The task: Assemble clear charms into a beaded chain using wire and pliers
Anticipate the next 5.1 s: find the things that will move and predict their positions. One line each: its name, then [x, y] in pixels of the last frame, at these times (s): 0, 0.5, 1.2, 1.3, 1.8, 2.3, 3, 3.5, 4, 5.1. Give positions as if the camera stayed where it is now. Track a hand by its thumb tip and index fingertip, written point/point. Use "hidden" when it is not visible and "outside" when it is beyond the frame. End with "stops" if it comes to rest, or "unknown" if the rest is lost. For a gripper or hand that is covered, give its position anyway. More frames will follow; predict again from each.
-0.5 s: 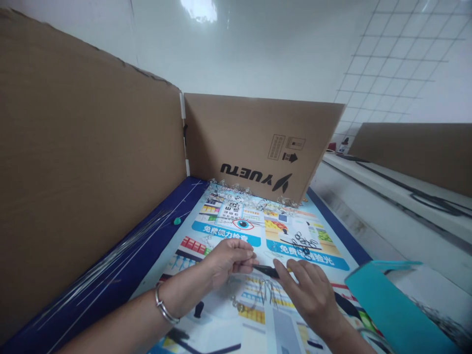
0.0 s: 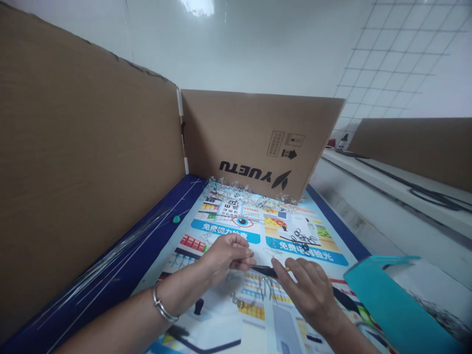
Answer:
yellow-handled pliers: [269, 271] [269, 272] [269, 273] [269, 273] [268, 272] [267, 270] [262, 276] [261, 277] stops
thin wire with clear charms: [249, 264] [249, 265] [249, 265] [249, 266] [248, 263] [249, 260] [243, 268] [242, 270] [242, 270] [234, 264]
left hand: [255, 251]/[247, 246] [255, 254]/[247, 248] [256, 254]/[248, 248] [256, 253]/[248, 248] [257, 253]/[249, 249] [253, 248]/[254, 254] [252, 250]/[253, 258] [255, 256]/[255, 262] [255, 254]/[255, 263] [245, 244]/[247, 255]
right hand: [285, 273]/[273, 264] [284, 275]/[272, 265] [284, 276]/[273, 266] [283, 276]/[273, 266] [273, 279]/[272, 268] [272, 277]/[272, 267] [276, 279]/[266, 268] [278, 281]/[266, 270] [277, 281]/[265, 269] [264, 285]/[262, 274]

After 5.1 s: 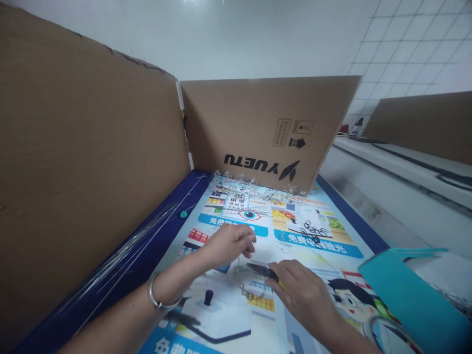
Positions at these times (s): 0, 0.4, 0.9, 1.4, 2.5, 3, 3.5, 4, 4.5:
yellow-handled pliers: [267, 272] [282, 259] [288, 251] [293, 249] [298, 246] [297, 247] [287, 255] [275, 261] [275, 262]
thin wire with clear charms: [242, 258] [237, 259] [261, 265] hidden hidden [280, 260] [261, 253] [248, 247] [249, 250]
left hand: [252, 238]/[255, 249] [231, 256]/[233, 260] [259, 265]/[260, 267] [285, 270]/[283, 265] [281, 266]/[284, 262] [279, 258]/[284, 262] [264, 249]/[261, 252] [251, 243]/[252, 245] [253, 240]/[250, 248]
right hand: [273, 279]/[271, 268] [282, 267]/[281, 257] [288, 257]/[283, 251] [293, 256]/[285, 251] [297, 253]/[288, 248] [296, 253]/[287, 249] [287, 260]/[284, 251] [279, 268]/[276, 258] [279, 269]/[275, 257]

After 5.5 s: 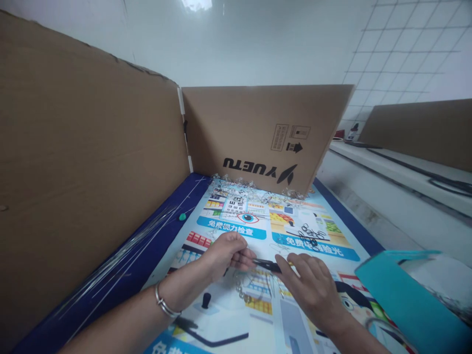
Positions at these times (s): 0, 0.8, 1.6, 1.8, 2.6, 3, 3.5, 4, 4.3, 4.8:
yellow-handled pliers: [272, 266] [270, 269] [270, 269] [270, 269] [271, 269] [265, 276] stops
thin wire with clear charms: [251, 259] [250, 261] [250, 263] [249, 263] [251, 259] [246, 267] [244, 270] [244, 270] [245, 269] [250, 259]
left hand: [249, 241]/[246, 248] [252, 247]/[249, 251] [252, 249]/[248, 251] [251, 247]/[248, 249] [251, 246]/[250, 249] [248, 251]/[247, 249] [253, 255]/[252, 256] [254, 256]/[252, 258] [253, 256]/[252, 255] [254, 247]/[250, 253]
right hand: [282, 271]/[277, 260] [286, 272]/[276, 263] [283, 272]/[275, 264] [280, 273]/[275, 264] [275, 274]/[275, 268] [280, 279]/[271, 269] [284, 281]/[269, 271] [281, 282]/[269, 272] [279, 280]/[269, 271] [270, 282]/[269, 271]

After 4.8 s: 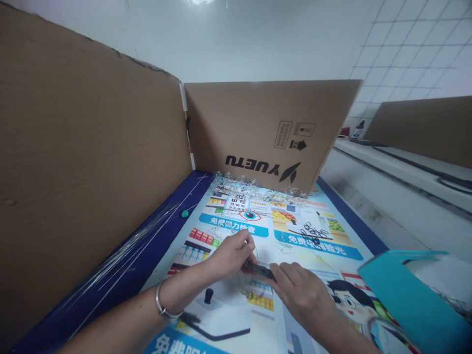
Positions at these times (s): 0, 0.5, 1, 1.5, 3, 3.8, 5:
yellow-handled pliers: [266, 272] [267, 272] [272, 265] [278, 260] [277, 261] [283, 267] [272, 268]
thin wire with clear charms: [252, 257] [254, 254] [236, 259] [251, 273] [257, 269] [270, 264] [252, 260]
silver beaded bracelet: [247, 293] [247, 293] [247, 293] [247, 293] [259, 301] stops
left hand: [256, 245]/[253, 250] [256, 245]/[254, 251] [225, 253]/[227, 257] [248, 274]/[250, 276] [253, 264]/[259, 271] [272, 261]/[271, 266] [255, 240]/[251, 248]
right hand: [272, 279]/[271, 269] [270, 279]/[270, 274] [275, 273]/[272, 263] [278, 265]/[276, 260] [276, 268]/[274, 263] [275, 269]/[278, 279] [285, 270]/[278, 261]

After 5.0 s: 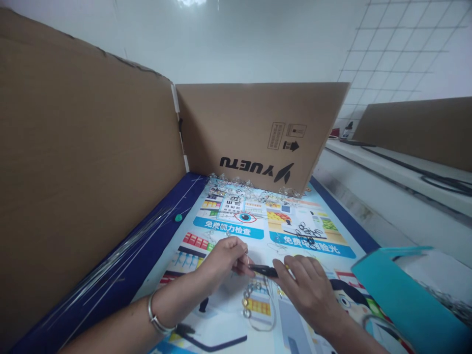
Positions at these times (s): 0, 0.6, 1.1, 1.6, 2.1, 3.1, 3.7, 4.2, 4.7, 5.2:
yellow-handled pliers: [268, 271] [267, 274] [268, 274] [270, 276] [270, 270] [261, 282] [260, 283] [261, 280] [263, 280] [264, 276]
thin wire with clear charms: [248, 265] [247, 267] [248, 265] [250, 264] [247, 257] [242, 275] [242, 275] [245, 271] [247, 268] [234, 264]
left hand: [250, 244]/[247, 252] [252, 245]/[247, 255] [251, 247]/[248, 256] [250, 251]/[250, 259] [248, 245]/[249, 252] [256, 257]/[254, 265] [256, 256]/[254, 265] [254, 251]/[253, 260] [251, 251]/[252, 263] [238, 246]/[238, 257]
right hand: [281, 273]/[274, 264] [283, 275]/[273, 267] [275, 278]/[273, 269] [272, 281]/[276, 281] [273, 275]/[274, 270] [280, 284]/[268, 275] [279, 284]/[267, 275] [275, 283]/[268, 274] [267, 288]/[267, 281] [265, 282]/[263, 274]

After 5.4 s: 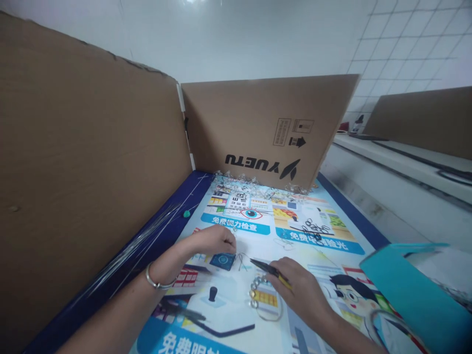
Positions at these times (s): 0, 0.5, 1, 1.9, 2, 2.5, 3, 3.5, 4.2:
thin wire with clear charms: [240, 257] [243, 257] [244, 257] [245, 258] [244, 259] [244, 254] [245, 253] [251, 252] [256, 246]
left hand: [232, 251]/[232, 256] [238, 253]/[237, 254] [240, 252]/[239, 254] [240, 251]/[240, 254] [240, 251]/[241, 252] [240, 246]/[244, 248] [240, 247]/[243, 254] [248, 247]/[250, 256] [257, 242]/[260, 244]
right hand: [271, 275]/[270, 267] [272, 273]/[271, 267] [273, 272]/[270, 267] [273, 271]/[271, 267] [273, 271]/[271, 267] [273, 272]/[271, 266] [273, 271]/[271, 266] [272, 274]/[269, 270] [272, 266]/[278, 279]

